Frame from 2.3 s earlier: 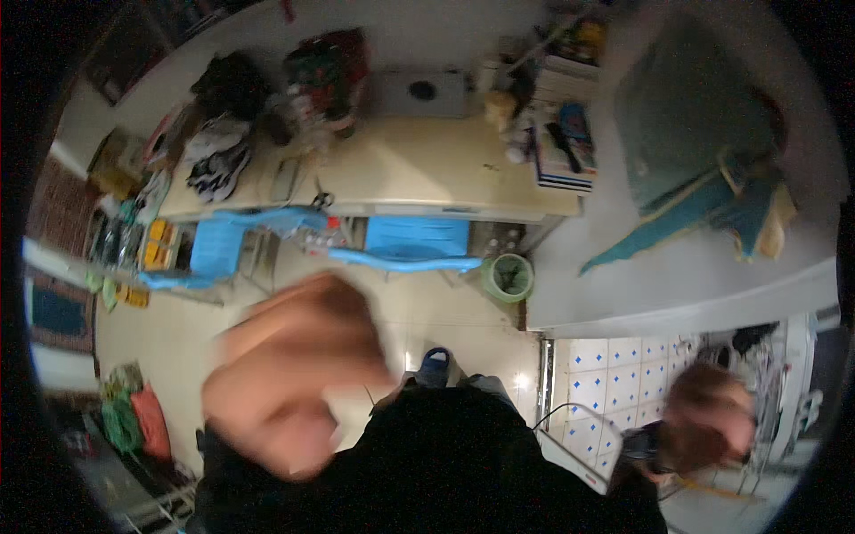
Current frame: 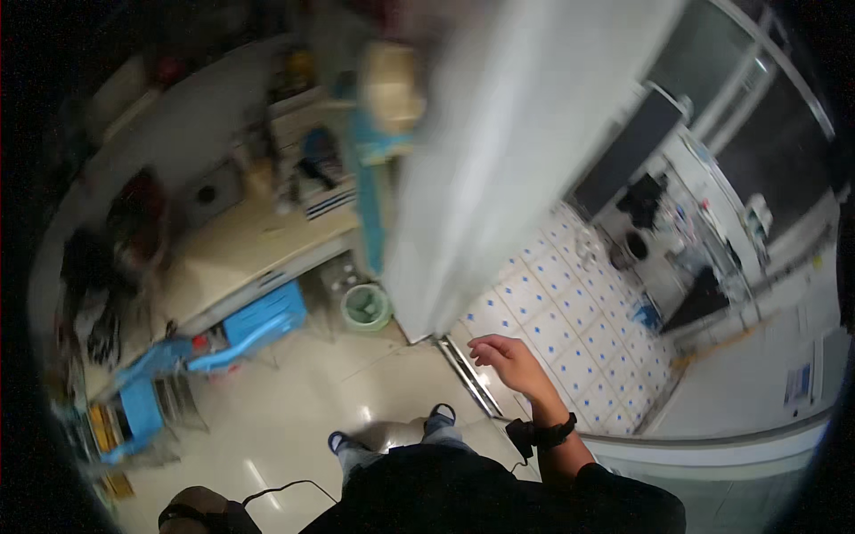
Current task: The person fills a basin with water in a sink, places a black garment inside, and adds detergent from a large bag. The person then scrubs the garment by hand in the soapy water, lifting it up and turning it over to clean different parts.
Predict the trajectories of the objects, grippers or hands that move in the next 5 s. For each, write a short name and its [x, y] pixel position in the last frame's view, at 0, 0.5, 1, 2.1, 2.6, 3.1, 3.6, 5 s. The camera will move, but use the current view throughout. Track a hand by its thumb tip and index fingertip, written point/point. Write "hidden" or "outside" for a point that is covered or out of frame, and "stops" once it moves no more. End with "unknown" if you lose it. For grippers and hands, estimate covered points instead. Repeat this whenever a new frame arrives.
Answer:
smartphone: [136, 327] [136, 327] [164, 332] [209, 383] [505, 491] [608, 512] [630, 512] [661, 252]
right hand: [481, 345]/[473, 345] [193, 365]/[195, 366] [160, 328]/[168, 308] [224, 344]/[217, 343] [544, 466]/[527, 447] [623, 506]/[627, 484] [640, 519]/[655, 491] [662, 262]/[658, 257]

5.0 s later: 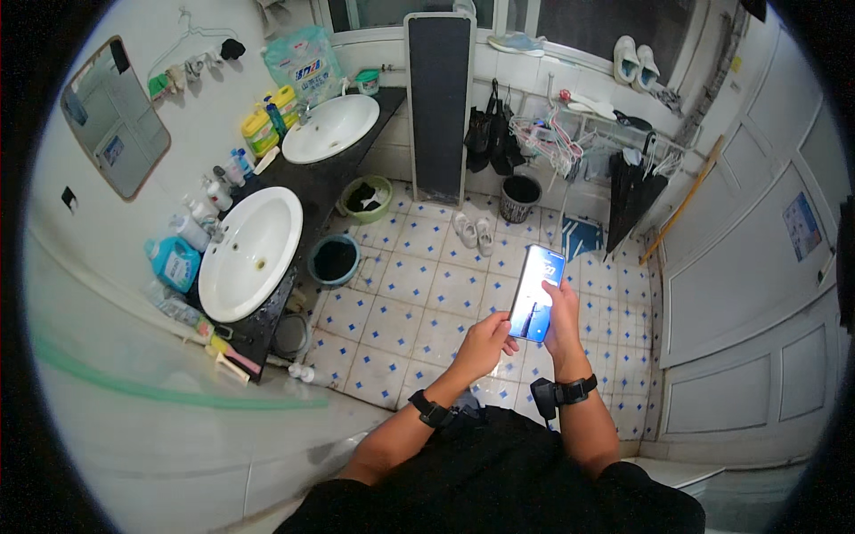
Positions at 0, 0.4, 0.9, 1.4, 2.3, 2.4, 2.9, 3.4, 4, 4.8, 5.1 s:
smartphone: [537, 294] [480, 211] hidden hidden [463, 286] [478, 280] [517, 294] [572, 291] [563, 204] [589, 75] [587, 72]
sliding glass door: [692, 469] [692, 469] [692, 469] hidden outside outside outside outside [437, 433] stops
left hand: [507, 322]/[515, 318] [455, 263]/[465, 270] [545, 489]/[543, 485] outside [447, 527]/[469, 525] [429, 524]/[451, 525] [374, 518]/[386, 521] [377, 495]/[383, 497] [454, 289]/[450, 294] [474, 163]/[472, 166] [480, 212]/[474, 215]
right hand: [552, 281]/[543, 272] [503, 209]/[475, 209] [456, 229]/[465, 243] [432, 299]/[442, 300] [454, 299]/[457, 296] [462, 295]/[464, 291] [532, 292]/[517, 288] [565, 294]/[568, 296] [560, 220]/[560, 230] [596, 95]/[589, 79] [595, 92]/[586, 79]

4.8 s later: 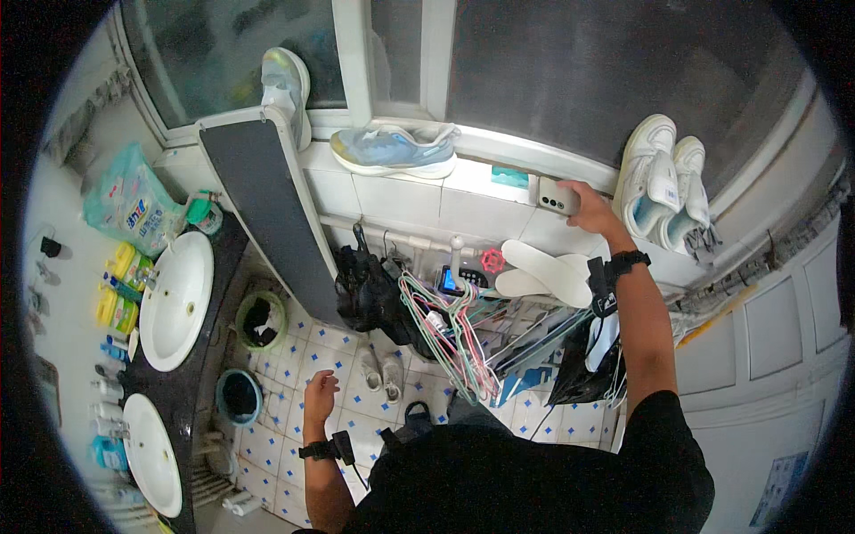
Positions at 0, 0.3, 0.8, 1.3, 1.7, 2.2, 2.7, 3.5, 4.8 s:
smartphone: [560, 198] [554, 192] [545, 212] hidden hidden hidden hidden hidden hidden
light blue plastic basin: [239, 396] [239, 396] [239, 396] [239, 396] [239, 396] [264, 414] [292, 432] [224, 506] [154, 464]
black garment: [239, 395] [239, 395] [239, 395] [239, 395] [250, 404] [266, 417] [284, 430] [217, 504] [161, 465]
left hand: [331, 377]/[333, 375] [352, 427]/[349, 423] [352, 452]/[351, 445] [272, 520]/[274, 519] [279, 511]/[286, 507] [294, 497]/[299, 494] [300, 520]/[304, 515] outside [178, 494]/[185, 494]
right hand: [569, 221]/[562, 182] [570, 213]/[555, 182] [414, 363]/[409, 361] [298, 421]/[294, 419] [304, 398]/[300, 404] [281, 371]/[275, 378] [301, 415]/[302, 414] [238, 465]/[233, 457] [195, 428]/[198, 432]

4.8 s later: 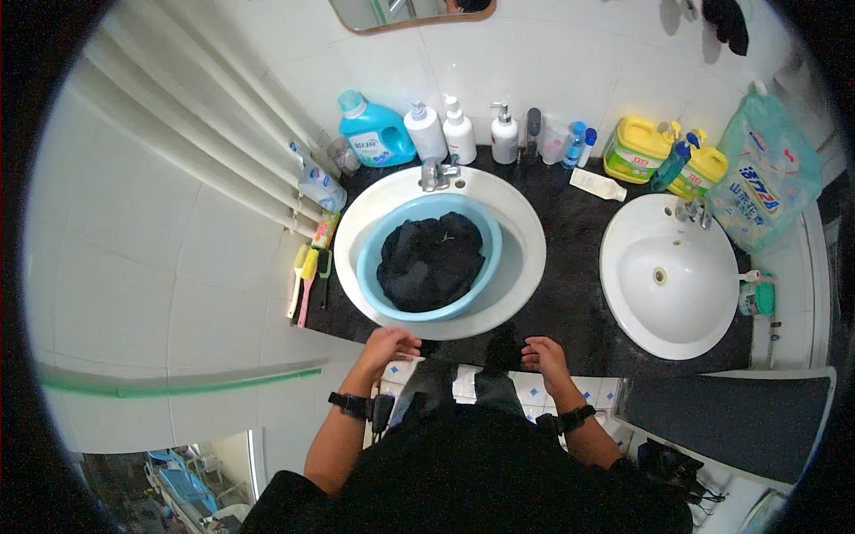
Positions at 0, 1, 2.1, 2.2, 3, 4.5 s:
chrome faucet handle: [433, 172] [450, 176] [437, 172] stops
left hand: [406, 328]/[413, 336] [359, 239]/[362, 239] [375, 236]/[381, 238] [377, 238]/[383, 240] [393, 256]/[396, 250] [391, 250]/[388, 247]
right hand: [530, 340]/[523, 339] [490, 155]/[483, 159] [512, 275]/[524, 265] [511, 278]/[527, 266] [504, 285]/[519, 275] [511, 283]/[523, 278]

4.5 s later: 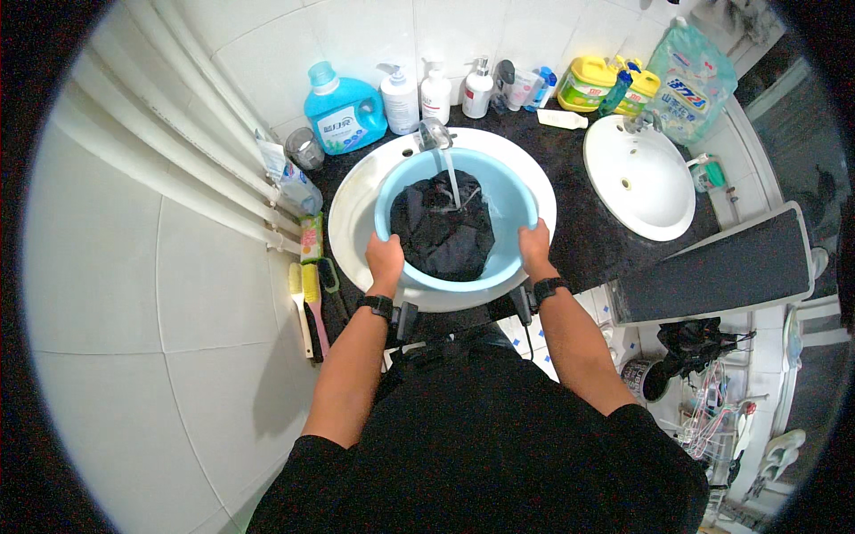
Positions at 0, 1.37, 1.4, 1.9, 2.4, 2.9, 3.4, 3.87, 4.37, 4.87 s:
left hand: [395, 233]/[386, 233] [394, 235]/[385, 237] [394, 235]/[385, 237] [395, 239]/[390, 235] [401, 238]/[388, 229] [399, 237]/[387, 226] [399, 238]/[391, 228] [401, 238]/[392, 228] [403, 249]/[397, 240] [401, 249]/[390, 240]
right hand: [521, 225]/[527, 217] [521, 227]/[528, 215] [521, 226]/[528, 215] [516, 231]/[528, 217] [520, 230]/[531, 225] [518, 229]/[528, 225] [518, 230]/[529, 226] [518, 227]/[529, 225] [603, 352]/[524, 386] [456, 224]/[470, 197]

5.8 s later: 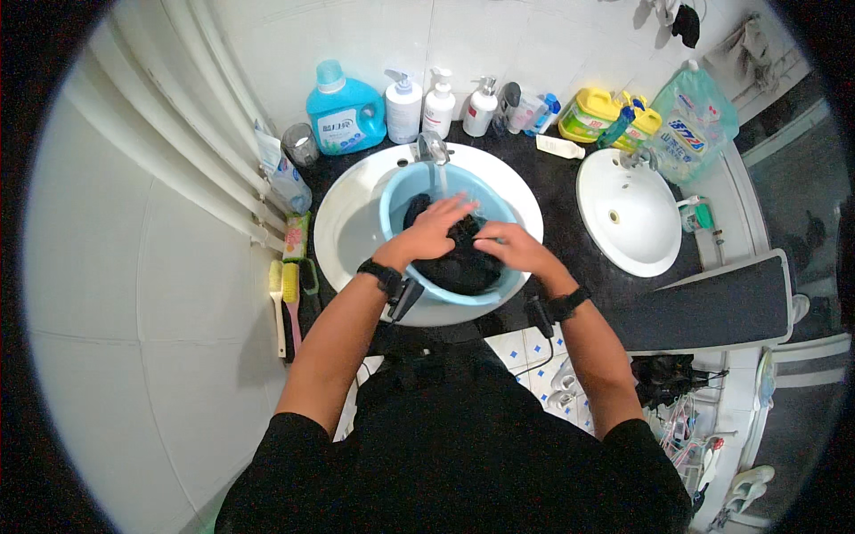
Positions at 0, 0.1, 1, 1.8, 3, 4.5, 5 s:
black garment: [457, 256] [454, 265] [439, 257] [445, 246] [434, 256] [453, 136] [469, 151]
left hand: [448, 238]/[456, 218] [452, 255]/[457, 243] [399, 251]/[404, 240] [377, 211]/[383, 205] [384, 253]/[367, 235] [328, 27]/[344, 21] [392, 70]/[395, 58]
right hand: [480, 241]/[480, 238] [470, 249]/[472, 248] [480, 229]/[479, 224] [485, 203]/[488, 210] [497, 226]/[497, 221] [614, 44]/[600, 41] [591, 64]/[577, 70]

